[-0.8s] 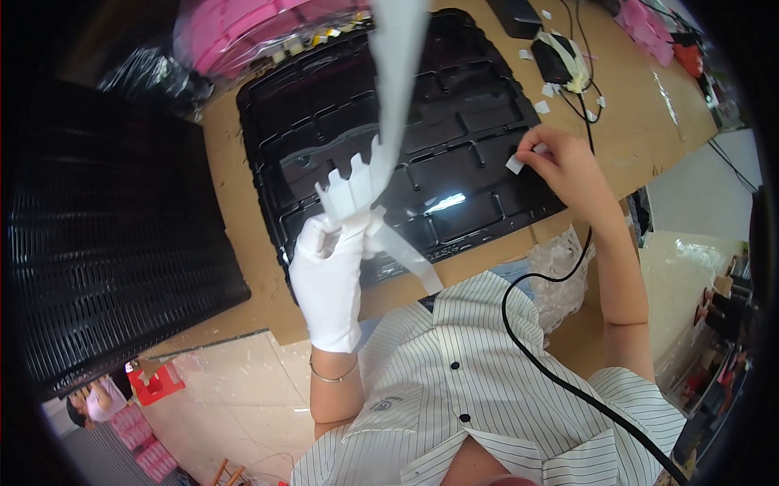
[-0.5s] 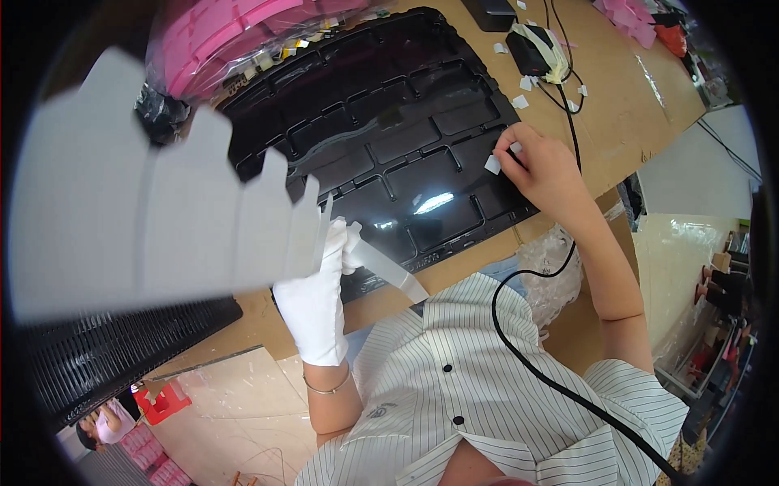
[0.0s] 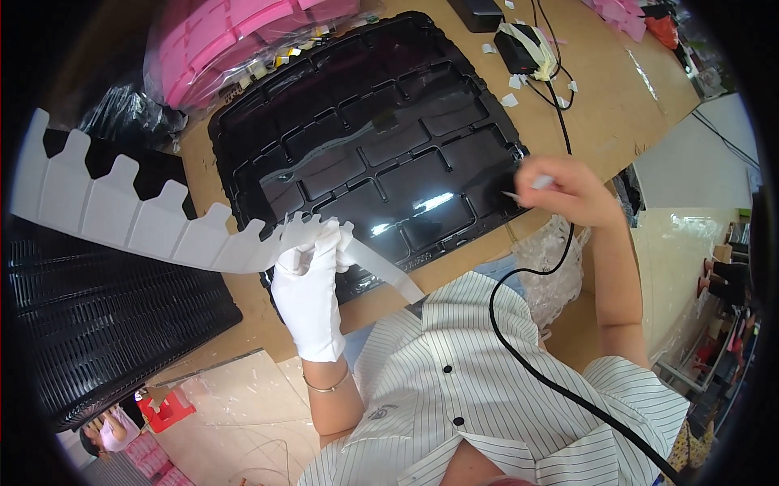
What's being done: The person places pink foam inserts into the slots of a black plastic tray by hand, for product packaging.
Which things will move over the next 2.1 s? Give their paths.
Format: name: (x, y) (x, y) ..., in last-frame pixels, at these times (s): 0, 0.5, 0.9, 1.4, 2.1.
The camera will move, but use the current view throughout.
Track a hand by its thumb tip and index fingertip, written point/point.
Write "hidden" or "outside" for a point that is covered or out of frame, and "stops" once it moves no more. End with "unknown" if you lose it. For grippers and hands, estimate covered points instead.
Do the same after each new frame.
long white notched strip: (183, 237) (191, 214) (180, 235) (215, 166) (212, 173)
small white paper tab: (511, 196) (492, 166) (488, 187) (492, 178) (494, 157)
left hand: (329, 228)/(326, 224) (341, 218)/(339, 214) (342, 222)/(343, 219) (355, 231)/(351, 226) (363, 225)/(360, 228)
right hand: (524, 199)/(531, 199) (500, 168)/(506, 168) (494, 188)/(497, 187) (492, 175)/(504, 182) (491, 139)/(504, 132)

